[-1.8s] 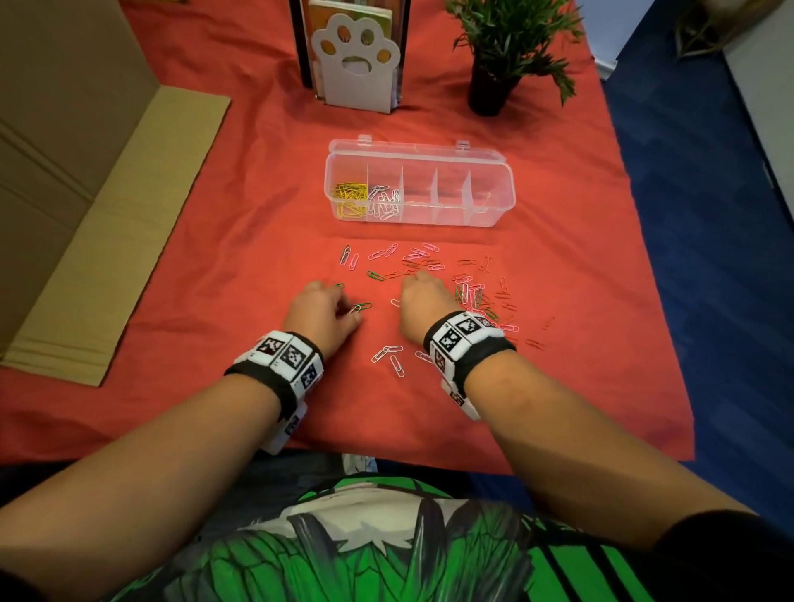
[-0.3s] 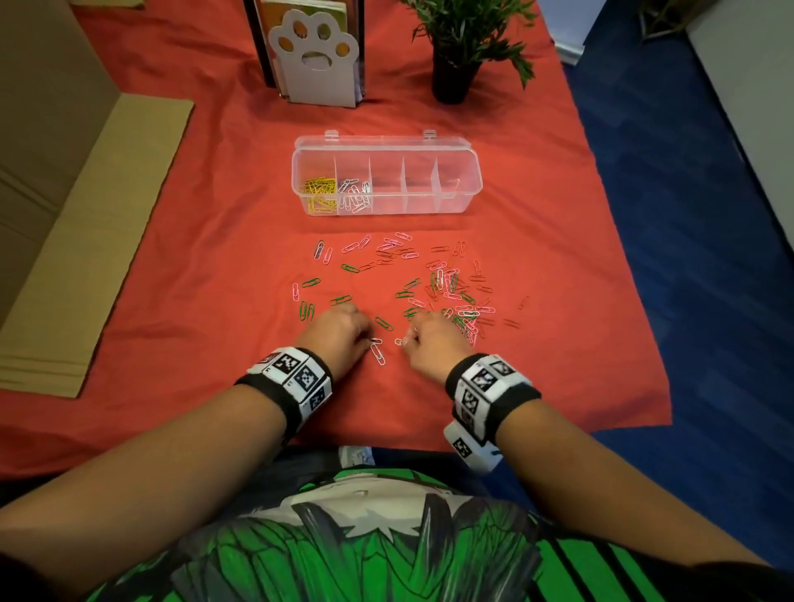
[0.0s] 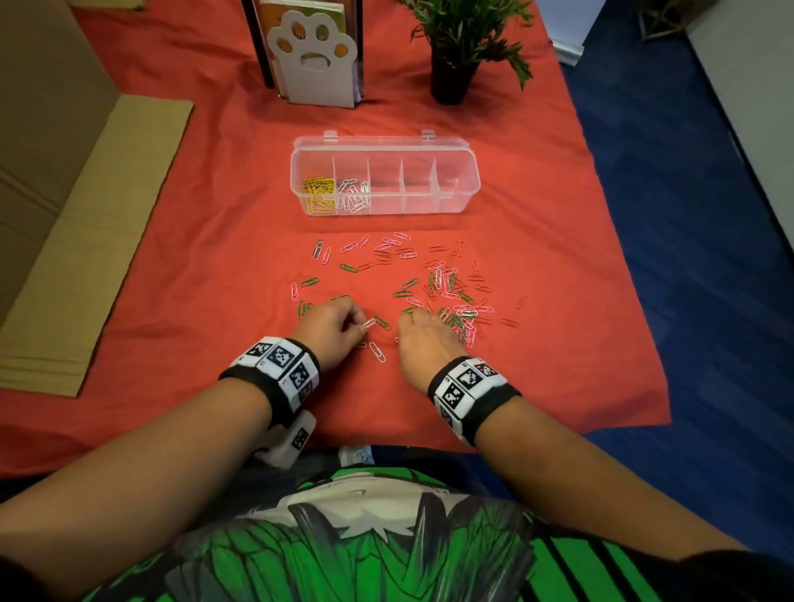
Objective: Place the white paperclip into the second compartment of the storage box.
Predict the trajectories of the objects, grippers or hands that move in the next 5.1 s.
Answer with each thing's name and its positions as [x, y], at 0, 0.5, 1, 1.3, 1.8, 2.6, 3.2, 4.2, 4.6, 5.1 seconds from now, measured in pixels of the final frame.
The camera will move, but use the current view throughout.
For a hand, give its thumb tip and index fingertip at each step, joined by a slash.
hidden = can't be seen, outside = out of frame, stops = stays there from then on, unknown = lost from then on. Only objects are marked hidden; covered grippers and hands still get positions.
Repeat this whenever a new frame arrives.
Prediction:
bunch of white paperclips: [368, 324] [362, 330] [356, 336] [343, 326] hidden hidden hidden [397, 288] [379, 301] [359, 277]
bunch of white paperclips: hidden [417, 351] [437, 339] [448, 332] [496, 307] hidden hidden hidden [450, 285] [453, 262]
left hand: [363, 326]/[364, 323] [353, 322]/[353, 324] [352, 339]/[356, 338] [346, 316]/[358, 309] [425, 291]/[433, 272] [382, 268]/[399, 271] [429, 284]/[435, 275] [388, 277]/[409, 275] [388, 280]/[403, 278] [355, 246]/[377, 254]
right hand: [409, 336]/[404, 324] [385, 327]/[388, 331] [392, 344]/[392, 338] [429, 316]/[423, 303] [482, 283]/[468, 281] [441, 268]/[442, 259] [471, 281]/[462, 286] [458, 311]/[459, 308] [448, 290]/[452, 286] [444, 241]/[439, 242]

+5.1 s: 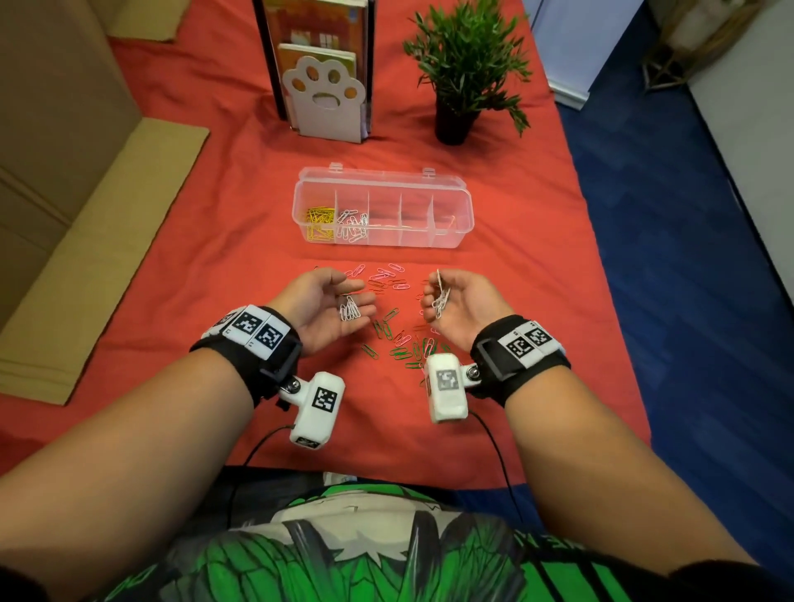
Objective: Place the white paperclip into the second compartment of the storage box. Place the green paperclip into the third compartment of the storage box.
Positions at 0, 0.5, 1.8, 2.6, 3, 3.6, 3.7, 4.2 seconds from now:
bunch of white paperclips: [349, 308] [336, 253] hidden hidden hidden hidden hidden hidden
left hand: [347, 278]/[368, 287] [337, 220]/[355, 234] [292, 319]/[296, 315] [303, 332]/[316, 328] [325, 308]/[324, 310] [328, 324]/[330, 322] [328, 316]/[337, 313] [344, 289]/[344, 287]
right hand: [434, 278]/[428, 280] [425, 275]/[414, 266] [374, 302]/[362, 309] [389, 356]/[381, 343] [408, 329]/[407, 329] [384, 334]/[382, 319] [381, 329]/[372, 326] [390, 317]/[390, 309]

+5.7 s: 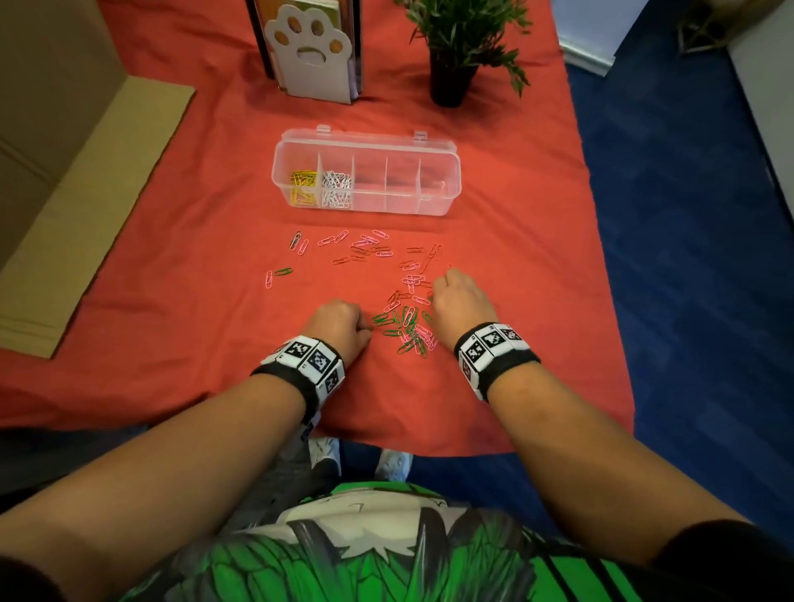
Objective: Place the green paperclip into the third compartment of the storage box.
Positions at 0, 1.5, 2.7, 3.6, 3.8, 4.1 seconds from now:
bunch of green paperclips: hidden [429, 302] hidden hidden hidden [444, 308]
left hand: [367, 330]/[361, 328] [377, 306]/[377, 310] [379, 324]/[369, 322] [402, 317]/[403, 308] [393, 323]/[395, 312] [386, 309]/[384, 314]
right hand: [445, 303]/[440, 291] [437, 304]/[424, 303] [418, 325]/[420, 309] [435, 328]/[433, 320] [434, 321]/[430, 309] [429, 311]/[426, 311]

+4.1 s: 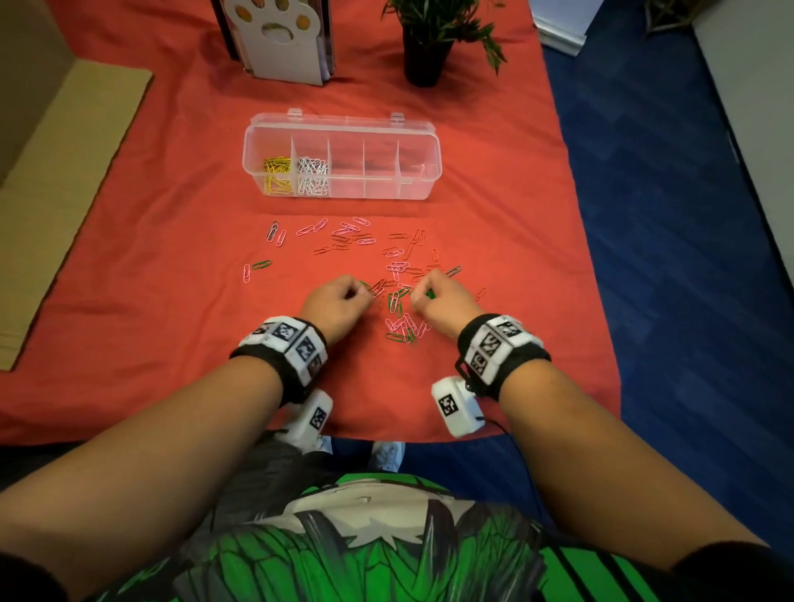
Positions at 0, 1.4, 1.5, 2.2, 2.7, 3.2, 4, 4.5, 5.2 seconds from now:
bunch of green paperclips: hidden hidden hidden hidden hidden hidden hidden [330, 292] [306, 282]
left hand: [372, 298]/[369, 303] [390, 287]/[381, 299] [387, 294]/[381, 300] [383, 306]/[381, 306] [375, 302]/[369, 304] [397, 299]/[391, 311] [376, 304]/[377, 303] [340, 264]/[345, 266] [269, 260]/[257, 272]
right hand: [415, 298]/[412, 298] [407, 294]/[397, 287] [406, 297]/[395, 288] [417, 264]/[414, 266] [411, 269]/[408, 262] [426, 316]/[424, 316] [445, 300]/[454, 296] [472, 270]/[463, 266] [455, 276]/[458, 257]

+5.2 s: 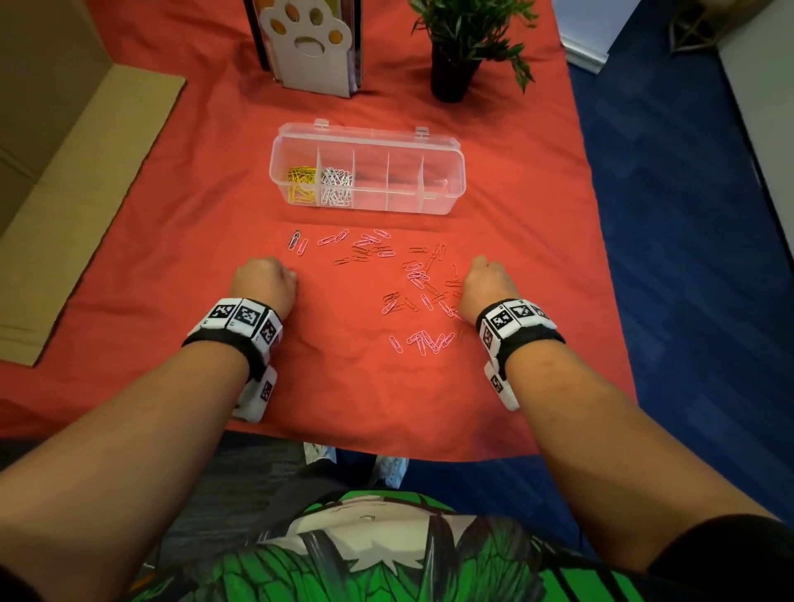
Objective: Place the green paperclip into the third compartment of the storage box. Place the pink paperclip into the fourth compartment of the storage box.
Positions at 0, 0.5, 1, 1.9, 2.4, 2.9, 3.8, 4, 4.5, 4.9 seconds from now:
bunch of green paperclips: [326, 293] [310, 285] [348, 247] [372, 181] stops
bunch of green paperclips: hidden [468, 285] [434, 268] hidden hidden hidden hidden hidden hidden hidden
left hand: [291, 269]/[278, 280] [303, 267]/[323, 262] [333, 213]/[361, 218] [242, 237]/[249, 232] [294, 235]/[292, 231] [289, 242]/[298, 236] [291, 245]/[288, 244] [297, 234]/[299, 233] [357, 164]/[358, 157] [380, 309]/[384, 301]
right hand: [473, 293]/[477, 274] [450, 269]/[449, 257] [434, 255]/[415, 243] [389, 156]/[370, 141] [350, 208]/[324, 197] [381, 231]/[375, 227] [373, 232]/[363, 229] [385, 178]/[375, 171] [448, 251]/[435, 247] [470, 323]/[464, 329]

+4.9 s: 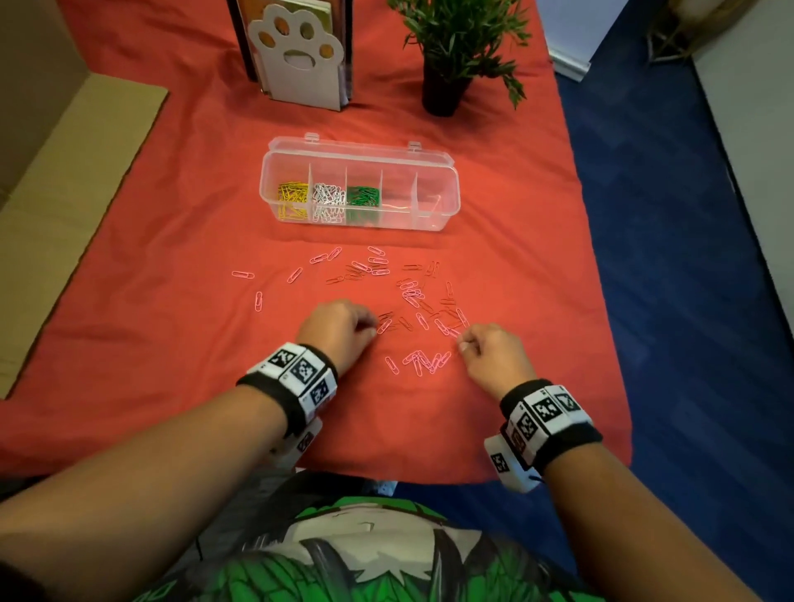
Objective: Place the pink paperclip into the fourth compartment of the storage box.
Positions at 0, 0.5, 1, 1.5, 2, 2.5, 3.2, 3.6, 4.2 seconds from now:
bunch of pink paperclips: hidden hidden hidden hidden [389, 357] hidden hidden hidden [364, 320]
left hand: [375, 330]/[379, 322] [398, 366]/[392, 362] [391, 343]/[404, 339] [406, 361]/[404, 358] [386, 336]/[396, 339] [420, 371]/[406, 366] [371, 311]/[384, 324] [389, 325]/[382, 320] [368, 309]/[371, 297]
right hand: [466, 343]/[460, 348] [419, 359]/[423, 356] [471, 349]/[465, 341] [433, 349]/[455, 344] [461, 353]/[448, 348] [440, 354]/[443, 362] [459, 322]/[456, 323] [451, 324]/[446, 310] [476, 319]/[474, 321]

